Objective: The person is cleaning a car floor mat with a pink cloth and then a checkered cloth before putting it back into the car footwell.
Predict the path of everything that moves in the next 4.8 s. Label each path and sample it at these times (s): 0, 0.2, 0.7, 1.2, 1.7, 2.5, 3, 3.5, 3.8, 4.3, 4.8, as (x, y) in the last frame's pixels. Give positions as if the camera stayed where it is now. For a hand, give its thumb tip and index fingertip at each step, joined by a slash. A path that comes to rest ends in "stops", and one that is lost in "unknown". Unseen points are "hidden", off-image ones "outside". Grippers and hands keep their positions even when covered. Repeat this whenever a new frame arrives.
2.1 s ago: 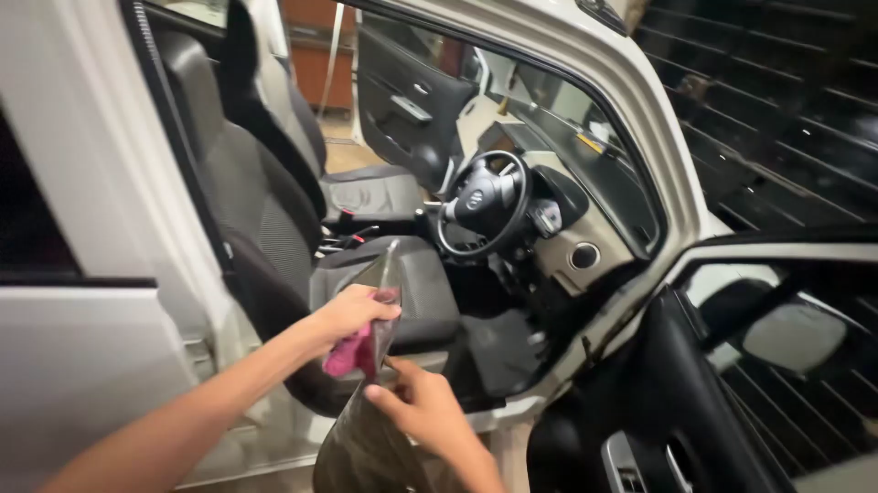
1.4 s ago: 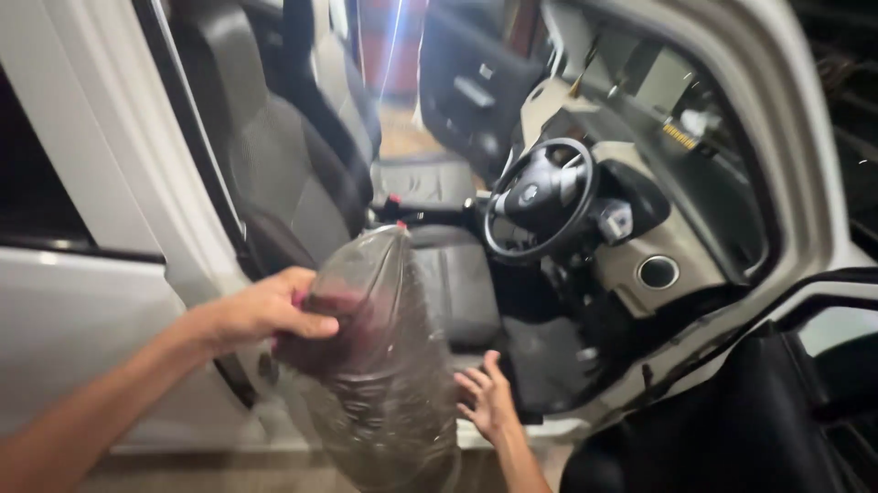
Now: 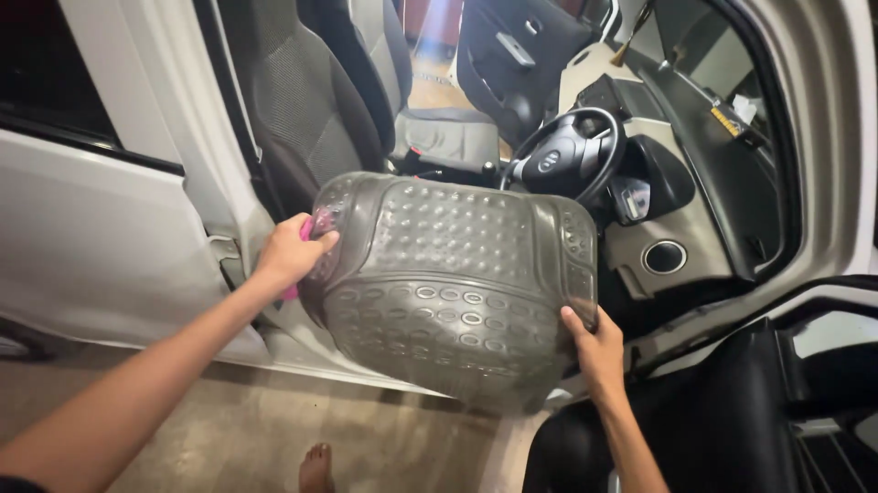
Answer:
dark grey rubber car floor mat: (453, 308) (444, 311) (435, 258) (432, 235) (436, 207) (431, 207) (431, 207) (431, 207) (431, 207) (431, 207) (430, 214)
pink cloth: (305, 240) (346, 224) (374, 195) (385, 181) (392, 147) (446, 215) (442, 210) (449, 194) (392, 204) (380, 208) (466, 246)
left hand: (334, 235)/(320, 230) (364, 234)/(350, 226) (388, 202)/(381, 204) (394, 181)/(385, 183) (400, 150)/(389, 151) (395, 248)/(384, 225) (395, 258)/(386, 231) (392, 253)/(374, 224) (393, 254)/(375, 229) (392, 255)/(377, 249) (393, 248)/(388, 220)
right hand: (565, 312)/(567, 305) (549, 314)/(554, 311) (508, 260)/(511, 262) (486, 224)/(490, 231) (489, 200)/(507, 194) (433, 218)/(444, 211) (439, 216)/(438, 216) (447, 196)/(450, 190) (391, 212)/(389, 208) (385, 216)/(378, 208) (473, 249)/(474, 239)

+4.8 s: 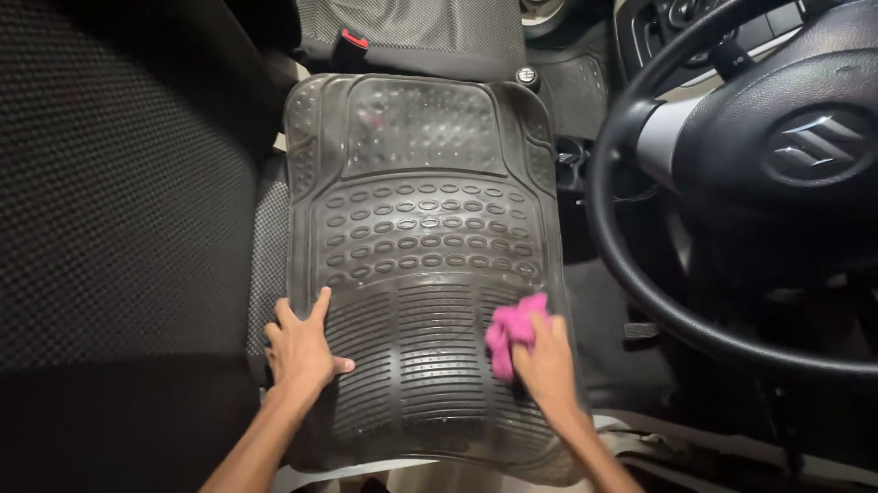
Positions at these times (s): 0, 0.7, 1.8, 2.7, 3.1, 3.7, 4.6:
dark grey rubber car floor mat: (428, 271) (426, 340) (434, 298) stops
pink cloth: (514, 333) (571, 396) (325, 194) (429, 165) (371, 186) (368, 181) (496, 156)
left hand: (350, 367)/(324, 285) (322, 409)/(317, 376) (312, 292)/(300, 212) (316, 296)/(308, 205) (316, 303)/(305, 215) (317, 304)/(305, 227) (323, 288)/(315, 198)
right hand: (531, 340)/(533, 316) (565, 400)/(560, 377) (331, 230)/(314, 203) (425, 186)/(424, 164) (381, 209)/(367, 188) (373, 201)/(360, 192) (497, 167)/(502, 146)

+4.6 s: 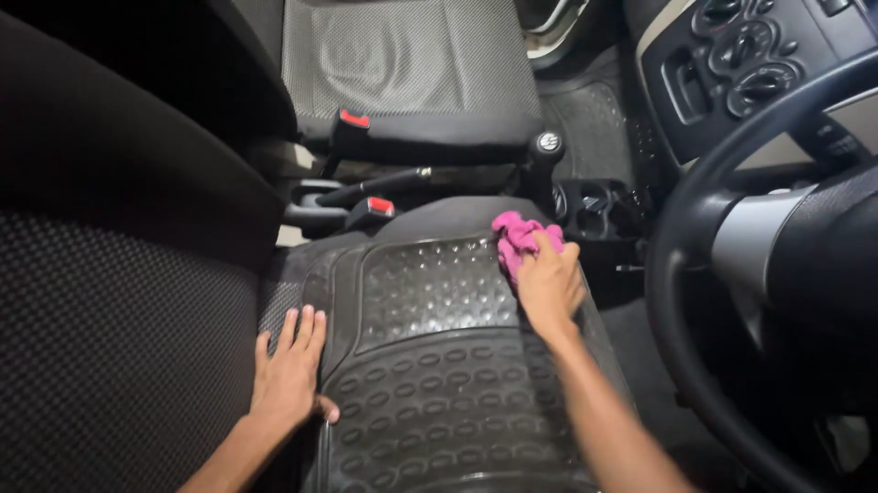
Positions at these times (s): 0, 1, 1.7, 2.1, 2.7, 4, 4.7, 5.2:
pink cloth: (521, 242) (366, 384) (355, 450) (454, 367) (344, 361) (328, 416) (334, 419) (341, 450)
left hand: (336, 410)/(321, 304) (326, 390)/(317, 314) (323, 402)/(319, 317) (333, 424)/(319, 315) (337, 359)/(316, 320) (320, 399)/(338, 347) (336, 356)/(319, 323) (340, 359)/(319, 319)
right hand: (524, 255)/(528, 230) (374, 414)/(368, 392) (357, 480)/(354, 448) (456, 383)/(463, 361) (350, 354)/(348, 344) (329, 418)/(331, 412) (338, 390)/(341, 384) (345, 480)/(359, 443)

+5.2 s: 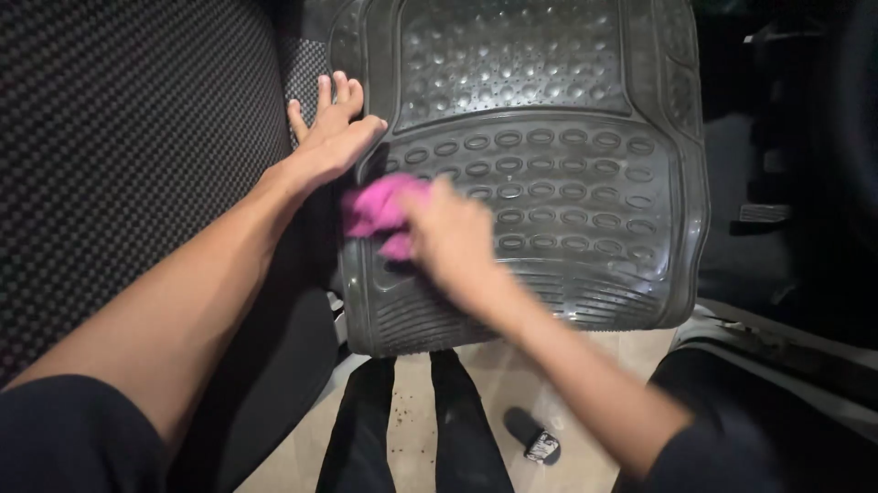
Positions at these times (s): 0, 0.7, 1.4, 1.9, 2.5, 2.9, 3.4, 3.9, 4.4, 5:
dark grey rubber car floor mat: (521, 181) (521, 181) (521, 181) (524, 188) (518, 178) (505, 146) (486, 91) stops
pink cloth: (387, 212) (383, 173) (537, 179) (596, 177) (594, 168) (604, 61) (615, 54) (475, 242) (448, 264) (390, 221)
left hand: (381, 129)/(354, 84) (388, 131)/(354, 77) (391, 151)/(351, 80) (417, 195)/(343, 143) (404, 179)/(353, 142) (386, 75)/outside (413, 152)/(384, 78) (370, 257)/(356, 231) (341, 197)/(331, 171) (355, 133)/(351, 128)
right hand: (392, 240)/(405, 207) (385, 171)/(387, 149) (563, 178)/(576, 163) (619, 156)/(632, 155) (627, 164)/(644, 154) (652, 71)/(665, 31) (615, 92)/(616, 62) (467, 248)/(497, 182) (383, 278)/(369, 253) (415, 196)/(392, 177)

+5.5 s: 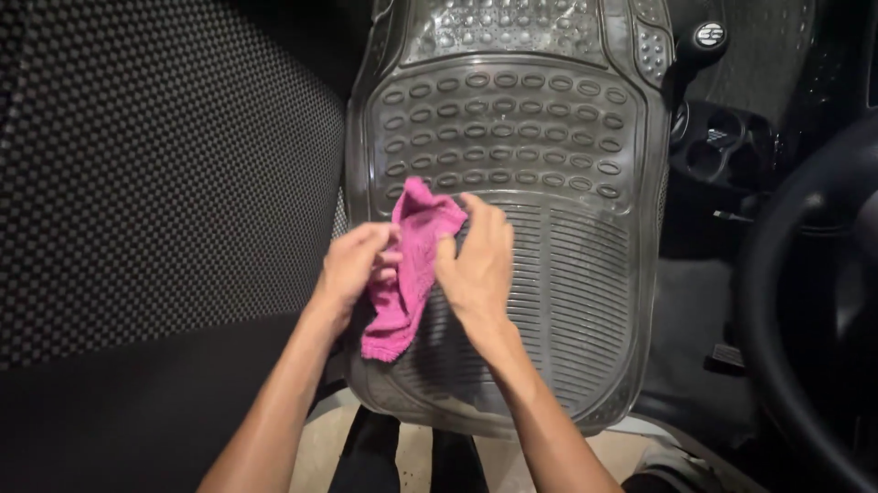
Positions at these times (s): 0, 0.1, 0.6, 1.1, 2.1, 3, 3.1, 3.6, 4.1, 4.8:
pink cloth: (409, 267) (409, 258) (443, 377) (448, 324) (553, 243) (620, 345) (636, 303) (425, 352) (414, 372) (474, 325)
left hand: (378, 229)/(390, 227) (373, 248)/(381, 235) (412, 261)/(405, 229) (423, 316)/(413, 226) (511, 329)/(501, 229) (506, 320)/(499, 220) (507, 318)/(501, 219) (418, 301)/(413, 268) (401, 314)/(402, 291) (392, 318)/(394, 302)
right hand: (448, 234)/(469, 196) (404, 255)/(439, 205) (472, 387)/(456, 361) (449, 344)/(446, 325) (553, 228)/(552, 193) (665, 335)/(652, 321) (679, 275)/(699, 264) (398, 412)/(402, 395) (401, 433)/(386, 414) (446, 376)/(433, 345)

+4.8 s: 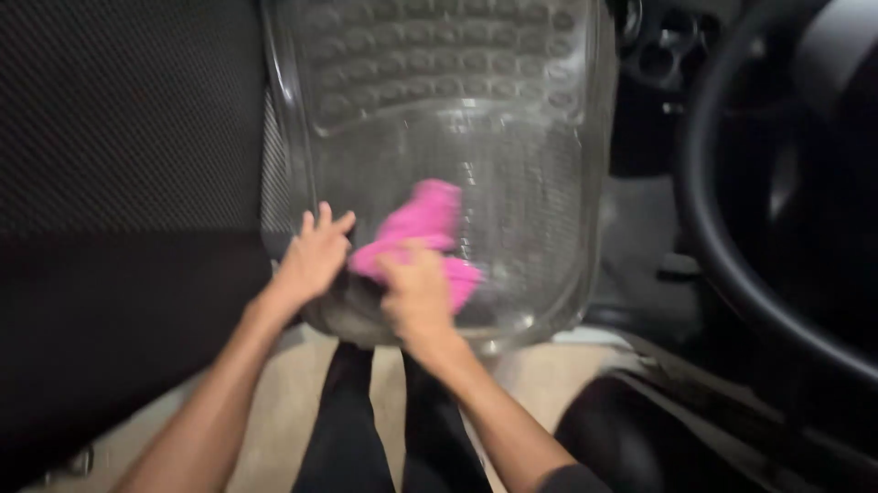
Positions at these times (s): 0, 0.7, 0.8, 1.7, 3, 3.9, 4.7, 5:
dark grey rubber car floor mat: (442, 137) (442, 137) (442, 137) (286, 37) (141, 17) (246, 47) (453, 25) (449, 29)
pink cloth: (423, 244) (529, 251) (585, 222) (250, 204) (335, 156) (432, 143) (548, 170) (528, 204)
left hand: (342, 250)/(345, 235) (401, 205)/(381, 204) (440, 189)/(431, 177) outside outside outside (294, 103)/(261, 29) (335, 157)/(293, 76)
right hand: (396, 297)/(380, 266) (554, 254)/(552, 232) (598, 197)/(635, 197) (264, 146)/(237, 98) (304, 104)/(277, 113) (366, 107)/(332, 109) (535, 148)/(608, 122) (522, 187)/(581, 163)

